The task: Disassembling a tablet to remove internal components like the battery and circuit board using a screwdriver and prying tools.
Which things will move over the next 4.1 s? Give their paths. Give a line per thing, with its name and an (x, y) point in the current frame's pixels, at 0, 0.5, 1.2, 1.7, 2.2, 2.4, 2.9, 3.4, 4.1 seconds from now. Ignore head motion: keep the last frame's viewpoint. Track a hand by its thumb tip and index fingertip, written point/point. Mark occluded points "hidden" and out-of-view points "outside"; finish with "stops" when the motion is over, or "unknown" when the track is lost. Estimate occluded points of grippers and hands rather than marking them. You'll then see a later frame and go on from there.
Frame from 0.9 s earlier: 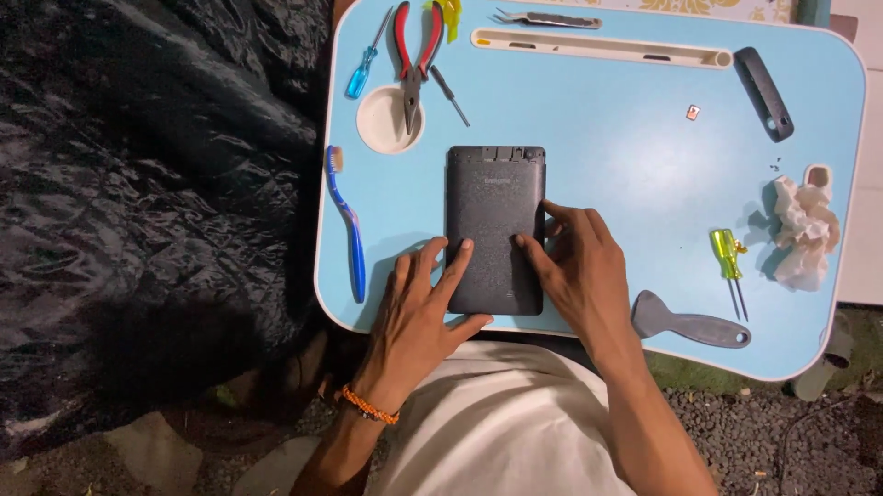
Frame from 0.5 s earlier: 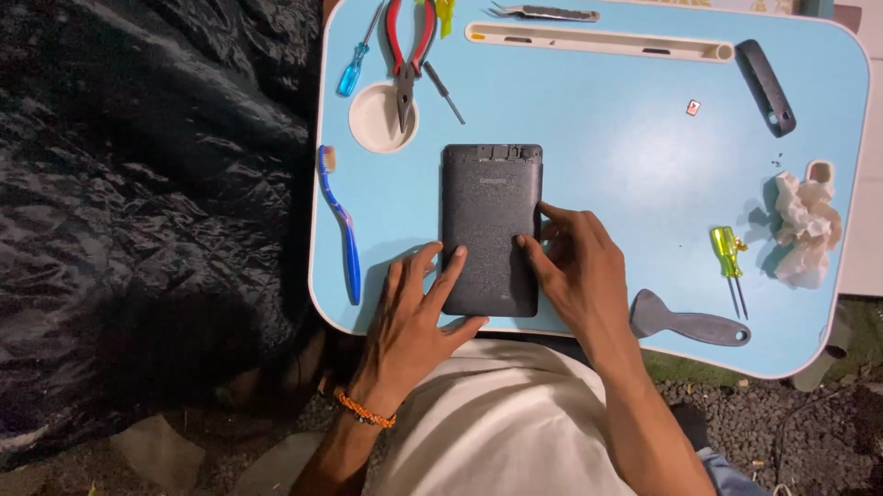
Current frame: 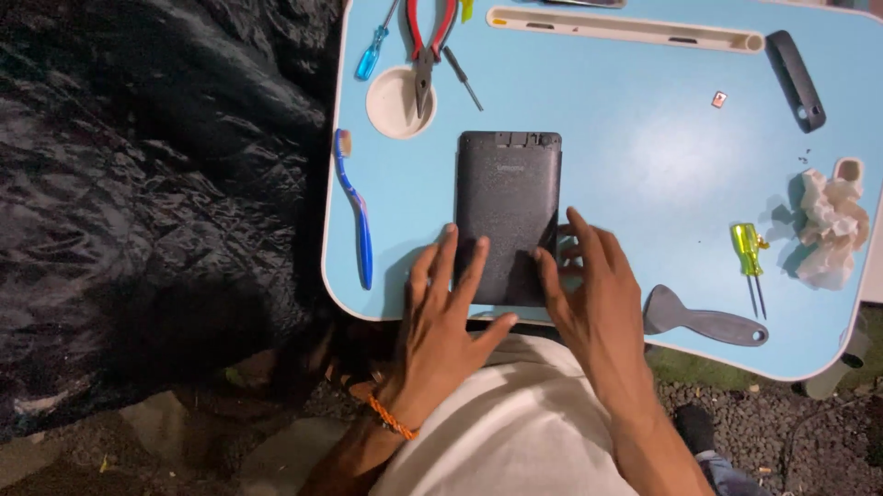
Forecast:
black tablet: (508, 218) (509, 215) (518, 219) (549, 185) (542, 185) (540, 182) (546, 185) (539, 195) (541, 207)
left hand: (513, 315)/(484, 236) (503, 298)/(474, 221) (467, 254)/(447, 203) (499, 200)/(491, 144) (510, 218)/(493, 158) (497, 210)/(487, 161) (507, 211)/(502, 180) (497, 215)/(508, 208) (496, 224)/(503, 227)
right hand: (538, 250)/(568, 210) (558, 249)/(585, 205) (558, 255)/(563, 213) (573, 239)/(608, 180) (560, 263)/(607, 187) (562, 260)/(597, 200) (558, 260)/(585, 210) (555, 262)/(579, 215) (583, 243)/(579, 233)

